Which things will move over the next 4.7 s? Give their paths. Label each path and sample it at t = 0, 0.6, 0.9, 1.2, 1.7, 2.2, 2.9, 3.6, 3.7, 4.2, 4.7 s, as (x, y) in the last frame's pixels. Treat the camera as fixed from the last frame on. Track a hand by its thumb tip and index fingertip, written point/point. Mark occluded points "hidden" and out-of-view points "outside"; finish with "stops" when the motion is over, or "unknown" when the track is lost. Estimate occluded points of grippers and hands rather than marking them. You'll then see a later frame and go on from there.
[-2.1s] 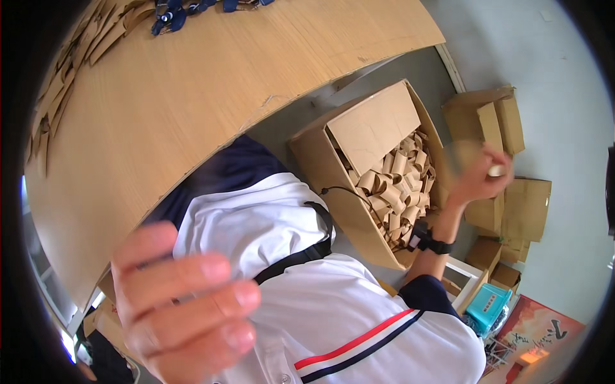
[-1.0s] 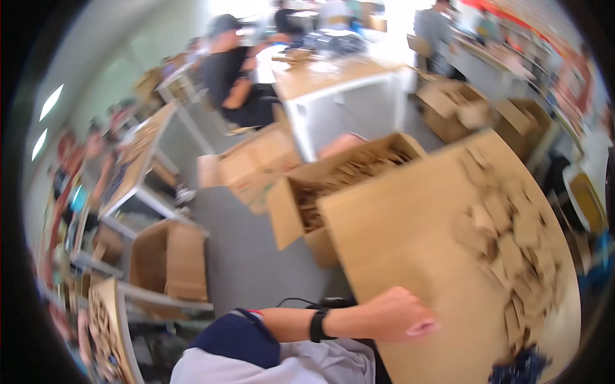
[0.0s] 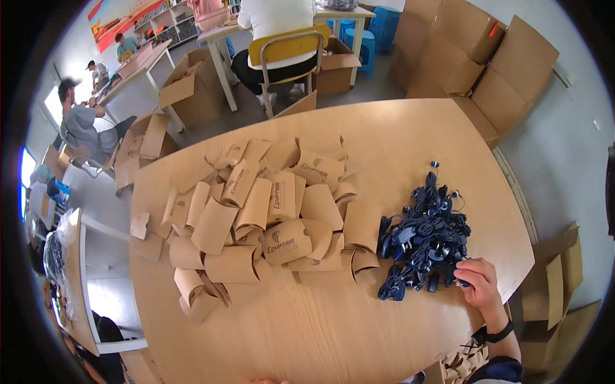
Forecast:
left hand: (284, 380)/outside outside outside outside (300, 369)/(300, 370) (302, 372)/(303, 372) (278, 374)/(280, 377) outside outside outside outside
right hand: (455, 277)/(458, 273) (454, 274)/(454, 268) (454, 271)/(455, 265) (451, 274)/(453, 269) (449, 274)/(451, 267) (458, 270)/(456, 262) (455, 275)/(456, 269) (454, 277)/(455, 272) (452, 275)/(453, 269) (456, 268)/(456, 260) (467, 252)/(465, 242)

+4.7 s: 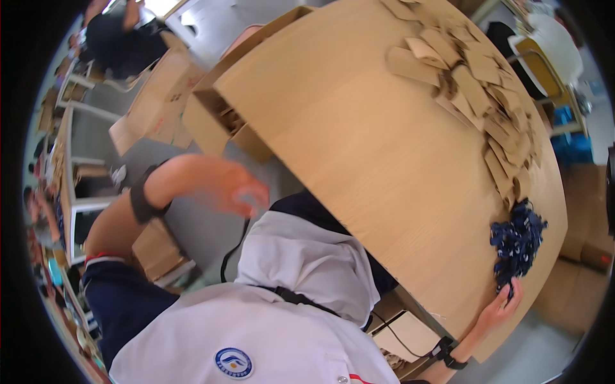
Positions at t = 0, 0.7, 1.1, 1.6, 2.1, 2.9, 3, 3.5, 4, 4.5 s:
coiled navy earphones: (508, 288) (566, 316) (557, 354) (412, 362) (476, 338) (520, 351) (524, 348) (552, 335) hidden outside
brown cardboard pillow box: hidden (449, 104) (449, 104) (449, 104) (449, 104) (449, 104) (449, 104) (453, 114) (459, 197) (441, 280)
left hand: (253, 216)/(261, 208) (381, 340)/(399, 346) (468, 300)/(510, 263) (437, 286)/(441, 275) (449, 296)/(458, 274) (487, 259)/(498, 230) (495, 241)/(505, 211) (464, 160)/(472, 145) (473, 228)/(496, 210) (459, 314)/(458, 298)
right hand: (509, 285)/(513, 280) (569, 324)/(576, 320) (538, 325)/(557, 314) (367, 339)/(431, 311) (462, 314)/(480, 302) (510, 330)/(523, 319) (517, 329)/(529, 319) (551, 326)/(565, 325) unknown

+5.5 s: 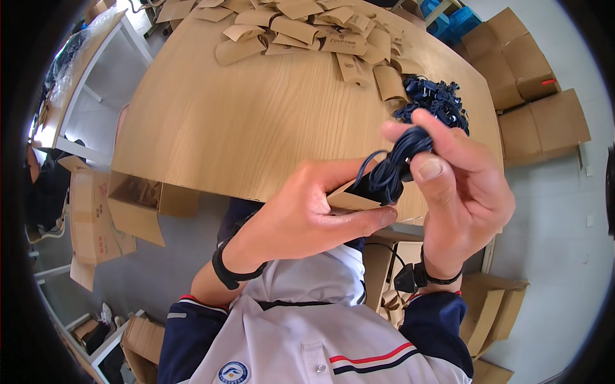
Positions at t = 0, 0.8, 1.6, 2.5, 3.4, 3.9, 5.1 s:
coiled navy earphones: (399, 161) (389, 175) (356, 194) hidden hidden hidden hidden
brown cardboard pillow box: (357, 195) (350, 193) (341, 199) (422, 176) (422, 252) (398, 282) (370, 195)
left hand: (384, 220)/(386, 193) (374, 218)/(377, 190) (359, 217)/(363, 203) (384, 201)/(400, 196) (385, 275)/(357, 243) (402, 279)/(397, 195) (374, 196)/(371, 182)
right hand: (405, 163)/(406, 129) (397, 178)/(396, 148) (363, 205)/(363, 187) (402, 228)/(427, 214) (366, 267)/(359, 232) (345, 267)/(351, 245) (375, 202)/(380, 193)

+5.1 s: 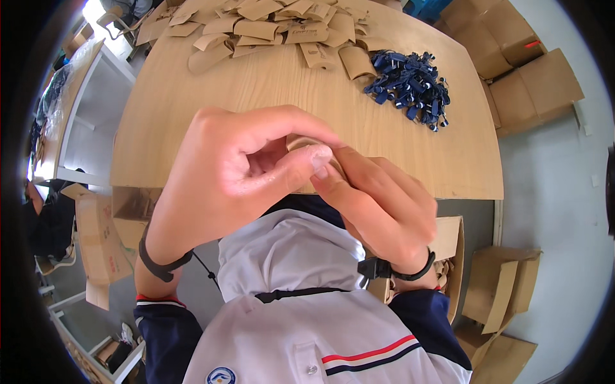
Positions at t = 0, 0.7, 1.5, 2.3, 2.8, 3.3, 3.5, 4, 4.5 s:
brown cardboard pillow box: (315, 156) (334, 156) (325, 216) hidden hidden hidden hidden hidden hidden
coiled navy earphones: hidden hidden hidden hidden (434, 111) (494, 68) (469, 42) (434, 60) (465, 61)
left hand: (322, 157)/(324, 147) (330, 160)/(335, 148) (317, 172)/(306, 162) (239, 272)/(282, 217) (180, 271)/(195, 194) (410, 98)/(402, 55) (458, 67)/(443, 39) (399, 75)/(394, 64) (462, 81)/(458, 60)
right hand: (336, 168)/(331, 155) (356, 172)/(357, 134) (346, 222)/(324, 242) (470, 247)/(490, 246) (445, 110)/(436, 100) (526, 64)/(525, 52) (520, 37)/(518, 29) (484, 50)/(485, 47) (512, 65)/(510, 57)

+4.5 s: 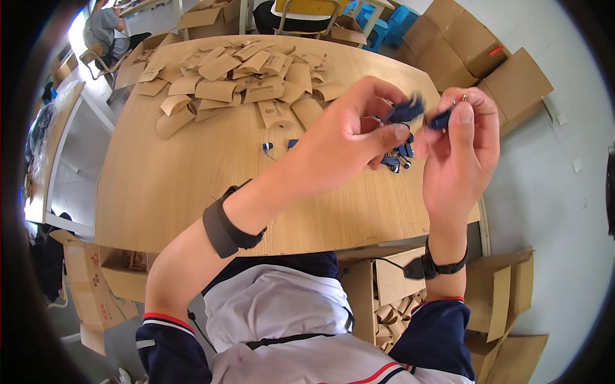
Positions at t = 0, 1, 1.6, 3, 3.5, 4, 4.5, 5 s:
coiled navy earphones: (411, 111) (367, 169) (406, 103) (272, 319) (281, 246) hidden hidden hidden
brown cardboard pillow box: (275, 113) (275, 113) (268, 112) (288, 265) (281, 247) (275, 239) (253, 217) (308, 245)
left hand: (408, 134)/(406, 108) (347, 190)/(331, 192) (283, 128)/(277, 113) (305, 283)/(313, 246) (312, 265)/(318, 233) (302, 253)/(305, 239) (263, 216)/(290, 202) (294, 244)/(278, 201)
right hand: (462, 106)/(461, 95) (361, 192)/(368, 142) (408, 103)/(409, 76) (302, 300)/(267, 302) (297, 253)/(282, 244) (298, 247)/(271, 228) (292, 250)/(289, 220) (310, 257)/(319, 236)

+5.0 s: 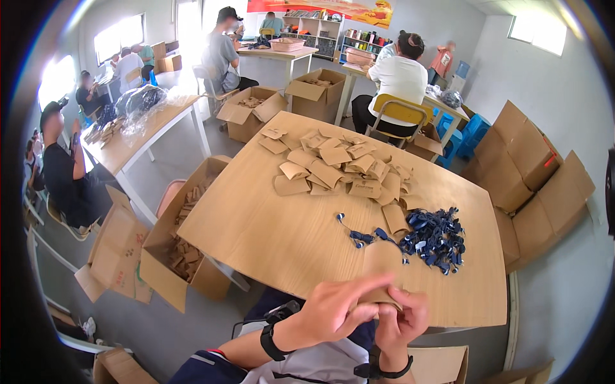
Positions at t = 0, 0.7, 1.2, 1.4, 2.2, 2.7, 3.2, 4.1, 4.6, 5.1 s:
brown cardboard pillow box: (381, 297) (400, 282) (400, 294) (397, 287) (393, 275) (367, 304) (384, 286) (380, 314) (366, 352) (396, 329)
left hand: (376, 291)/(371, 265) (365, 311)/(383, 297) (384, 304)/(372, 298) (392, 278)/(381, 282) (375, 305)/(381, 299) (355, 314)/(399, 275) (385, 290)/(397, 280) (369, 315)/(377, 316) (367, 355)/(374, 354) (370, 345)/(391, 315)
right hand: (379, 304)/(391, 291) (403, 273)/(376, 269) (376, 306)/(366, 309) (369, 285)/(378, 271) (380, 291)/(388, 264) (389, 299)/(394, 292) (392, 296)/(395, 297) (360, 321)/(369, 311) (359, 383)/(342, 362) (405, 337)/(365, 316)

